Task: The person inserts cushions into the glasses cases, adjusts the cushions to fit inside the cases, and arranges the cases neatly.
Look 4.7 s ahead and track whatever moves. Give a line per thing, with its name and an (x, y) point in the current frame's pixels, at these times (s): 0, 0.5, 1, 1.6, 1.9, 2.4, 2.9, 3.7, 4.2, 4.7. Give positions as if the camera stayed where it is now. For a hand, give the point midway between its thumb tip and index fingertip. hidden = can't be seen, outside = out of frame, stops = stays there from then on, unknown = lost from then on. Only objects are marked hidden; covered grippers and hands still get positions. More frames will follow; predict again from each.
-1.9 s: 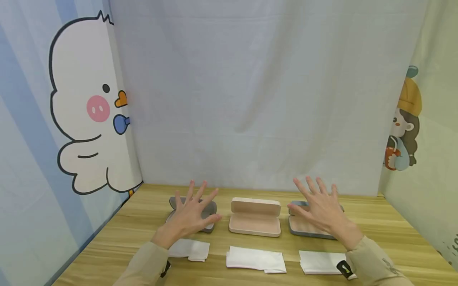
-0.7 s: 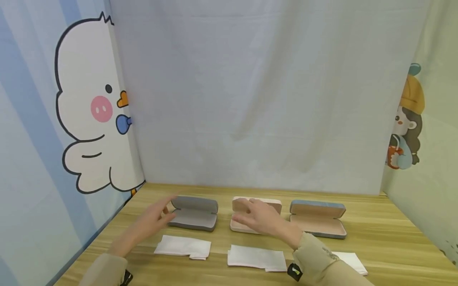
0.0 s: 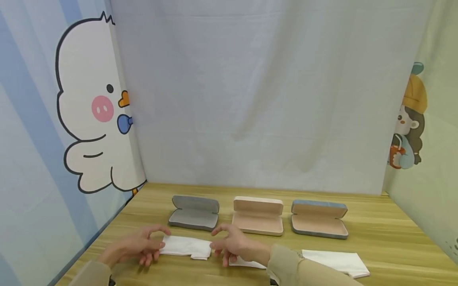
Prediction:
folded white cloth cushion: (185, 247) (185, 247) (185, 247) (186, 240) (189, 224) (193, 216) stops
left hand: (169, 234) (167, 234) (167, 237) (169, 230) (171, 219) (177, 210) (177, 212) (175, 209) (171, 208) (171, 208)
right hand: (209, 235) (206, 242) (204, 245) (203, 243) (205, 226) (207, 216) (208, 219) (212, 213) (208, 217) (208, 216)

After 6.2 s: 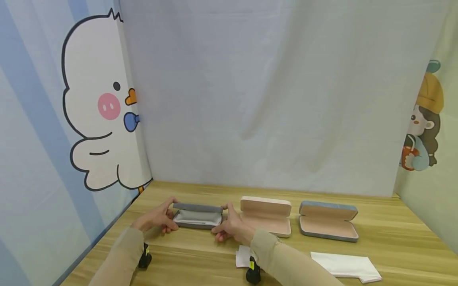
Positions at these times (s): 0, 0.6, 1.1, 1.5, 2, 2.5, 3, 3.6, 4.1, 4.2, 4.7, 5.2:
folded white cloth cushion: (243, 257) (243, 257) (243, 257) (243, 257) (243, 257) (243, 257) (265, 259) (266, 258) (267, 250) (267, 248) (267, 240) (266, 233)
left hand: (180, 212) (180, 211) (179, 207) (200, 214) (231, 242) (238, 248) (240, 252) (240, 246) (242, 240) (242, 239) (242, 232) (242, 223)
right hand: (215, 214) (214, 215) (217, 208) (239, 209) (275, 234) (286, 254) (283, 256) (284, 256) (285, 248) (285, 246) (284, 240) (282, 232)

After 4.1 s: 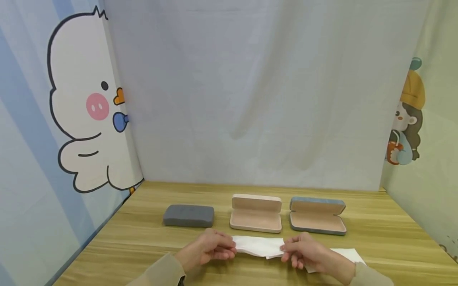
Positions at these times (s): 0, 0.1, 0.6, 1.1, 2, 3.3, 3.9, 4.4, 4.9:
folded white cloth cushion: (258, 246) (258, 244) (258, 236) (257, 229) (256, 216) (256, 219) stops
left hand: (234, 237) (233, 236) (233, 229) (234, 221) (233, 209) (233, 211) stops
right hand: (275, 243) (275, 242) (274, 236) (272, 228) (269, 217) (272, 219) (271, 212) (269, 215) (269, 215)

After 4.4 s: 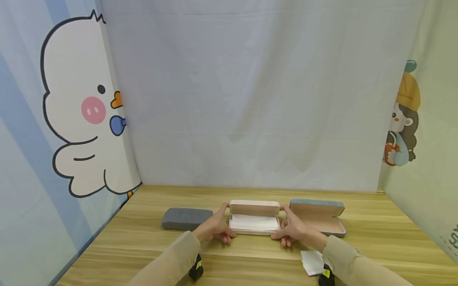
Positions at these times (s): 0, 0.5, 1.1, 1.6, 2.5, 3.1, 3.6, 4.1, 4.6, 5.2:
folded white cloth cushion: (313, 262) (313, 262) (313, 262) (313, 262) (313, 262) (313, 262) (313, 262) (313, 262) (339, 261) (337, 259)
left hand: (231, 215) (231, 215) (231, 216) (232, 216) (231, 216) (237, 215) (279, 241) (297, 253) (300, 254) (303, 258)
right hand: (268, 218) (268, 218) (269, 219) (269, 219) (268, 217) (282, 211) (321, 217) (344, 240) (345, 253) (345, 251)

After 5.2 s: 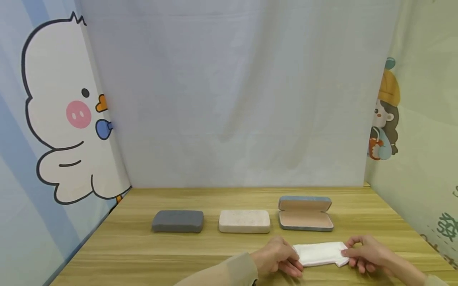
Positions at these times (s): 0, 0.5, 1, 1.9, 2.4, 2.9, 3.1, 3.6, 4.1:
folded white cloth cushion: (321, 253) (314, 232) (306, 216) (306, 218) stops
left hand: (292, 253) (286, 231) (281, 212) (277, 216) (275, 211) (280, 213) (280, 213) stops
right hand: (332, 245) (327, 228) (317, 212) (319, 216) (322, 208) (323, 210) stops

